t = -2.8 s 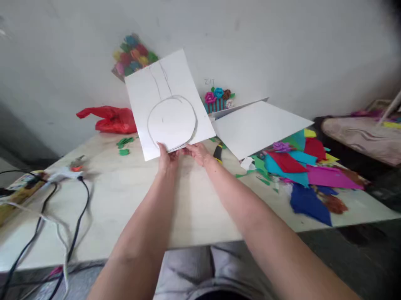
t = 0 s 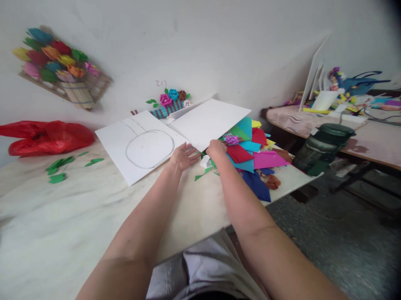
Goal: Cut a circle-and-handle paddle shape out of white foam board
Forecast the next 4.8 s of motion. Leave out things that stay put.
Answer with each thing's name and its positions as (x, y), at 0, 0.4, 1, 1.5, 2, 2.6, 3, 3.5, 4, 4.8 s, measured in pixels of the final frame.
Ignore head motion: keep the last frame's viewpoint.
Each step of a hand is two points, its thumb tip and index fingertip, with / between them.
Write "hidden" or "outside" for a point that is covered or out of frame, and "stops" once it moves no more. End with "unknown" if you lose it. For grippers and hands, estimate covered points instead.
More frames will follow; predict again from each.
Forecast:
white foam board with paddle outline: (143, 145) (143, 145) (143, 145) (143, 145) (143, 145) (137, 141) (139, 144) (143, 144) (141, 140) (131, 122)
black-handled scissors: hidden hidden (203, 152) (202, 153) (197, 150) (173, 137) (163, 149) (165, 147) (173, 146) (174, 148)
left hand: (186, 143)/(192, 144) (183, 140)/(190, 141) (180, 134)/(190, 138) (180, 136)/(184, 139) (167, 141)/(170, 142) (126, 151)/(128, 150) (117, 166)/(111, 163) (125, 160)/(121, 163) (128, 157)/(126, 155) (133, 156)/(134, 153)

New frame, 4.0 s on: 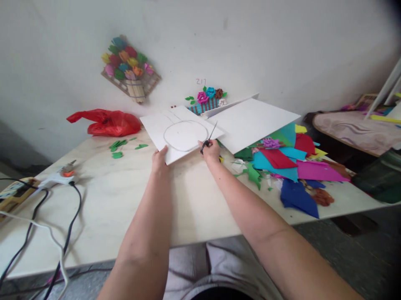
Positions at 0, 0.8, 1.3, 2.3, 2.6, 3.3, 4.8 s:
white foam board with paddle outline: (182, 132) (178, 114) (182, 108) (164, 118) (172, 118) (173, 116) (178, 124)
black-handled scissors: (208, 141) (210, 142) (209, 143) (190, 150) (191, 150) (191, 150) (196, 150)
left hand: (169, 146)/(167, 143) (174, 145)/(174, 143) (184, 144)/(187, 143) (170, 145)/(169, 142) (172, 145)/(172, 143) (170, 146)/(172, 145) (177, 147)/(177, 148)
right hand: (198, 141)/(204, 140) (204, 138)/(209, 137) (204, 135)/(210, 137) (185, 146)/(187, 154) (185, 148)/(188, 154) (186, 152)/(191, 156) (191, 153)/(196, 157)

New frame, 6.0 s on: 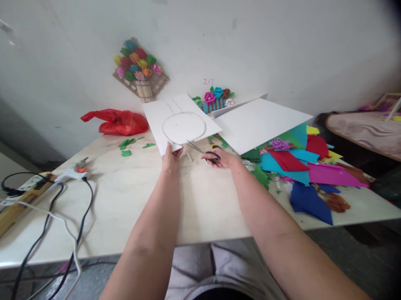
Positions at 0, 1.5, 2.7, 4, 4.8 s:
white foam board with paddle outline: (181, 123) (180, 113) (199, 111) (188, 108) (188, 113)
black-handled scissors: (205, 153) (194, 158) stops
left hand: (169, 140)/(171, 140) (168, 139)/(173, 139) (167, 140)/(177, 138) (180, 143)/(179, 139) (178, 144)/(175, 138)
right hand: (202, 155)/(202, 159) (195, 153)/(196, 151) (203, 139)/(203, 139) (195, 143)/(198, 144) (200, 143)/(201, 142)

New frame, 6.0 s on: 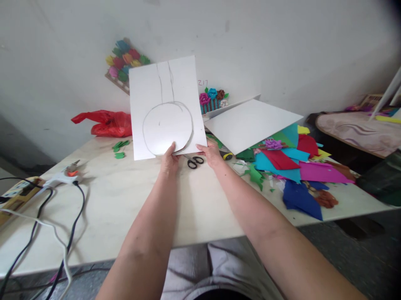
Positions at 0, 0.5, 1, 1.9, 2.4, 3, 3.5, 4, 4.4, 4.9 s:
white foam board with paddle outline: (167, 108) (168, 86) (174, 103) (163, 103) (165, 109) (167, 113) (166, 117) (166, 118) (168, 117) (166, 112)
left hand: (175, 143)/(173, 141) (170, 140)/(172, 138) (167, 142)/(168, 141) (166, 141)/(166, 142) (167, 140)/(167, 144) (170, 142)/(170, 144) (170, 143)/(170, 145) (171, 144)/(171, 145) (173, 143)/(172, 144) (175, 142)/(172, 144)
right hand: (194, 145)/(197, 143) (191, 145)/(193, 144) (193, 160)/(191, 159) (202, 166)/(197, 164) (188, 164)/(195, 163) (182, 155)/(189, 158) (182, 158)/(187, 159) (184, 157)/(190, 159) stops

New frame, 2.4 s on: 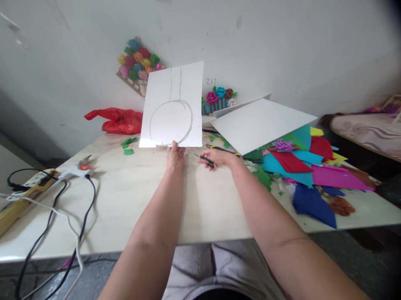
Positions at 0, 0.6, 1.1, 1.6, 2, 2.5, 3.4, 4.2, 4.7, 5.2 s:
white foam board with paddle outline: (174, 107) (175, 111) (174, 115) (174, 116) (175, 115) (174, 110) (175, 116) (176, 115) (177, 115) (175, 107)
black-handled scissors: (202, 158) (197, 152) (197, 153) (198, 151) (198, 152) (199, 151) (201, 149) stops
left hand: (174, 138)/(174, 142) (177, 140)/(177, 143) (177, 141)/(177, 143) (178, 142)/(177, 143) (180, 141)/(178, 142) (181, 140)/(179, 143) (184, 142)/(183, 143) (187, 144)/(187, 144) (187, 144)/(187, 145) (189, 149)/(188, 148)
right hand: (194, 162)/(201, 162) (189, 154)/(196, 157) (188, 157)/(193, 157) (191, 156)/(196, 157) (191, 155)/(196, 158) (193, 153)/(198, 157) (194, 154)/(200, 156) (195, 152)/(201, 156) (197, 152)/(206, 157) (199, 152)/(206, 156)

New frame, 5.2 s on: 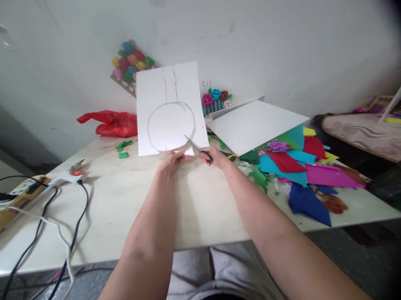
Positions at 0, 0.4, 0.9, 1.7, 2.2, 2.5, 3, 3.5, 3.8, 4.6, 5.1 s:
white foam board with paddle outline: (170, 110) (176, 124) (175, 121) (160, 118) (171, 118) (170, 116) (167, 122) (167, 128) (168, 130) (172, 124) (171, 124)
left hand: (186, 151)/(185, 151) (187, 148)/(187, 149) (181, 140)/(190, 143) (166, 144)/(170, 140) (167, 144)/(171, 143) (167, 141)/(171, 143) (171, 142)/(171, 144) (174, 144)/(172, 145) stops
right hand: (196, 154)/(203, 159) (198, 153)/(205, 156) (195, 154)/(200, 156) (204, 155)/(206, 159) (204, 154)/(206, 159) (203, 157)/(209, 160) (198, 162)/(199, 160) (195, 164)/(197, 160) (194, 164)/(200, 163) stops

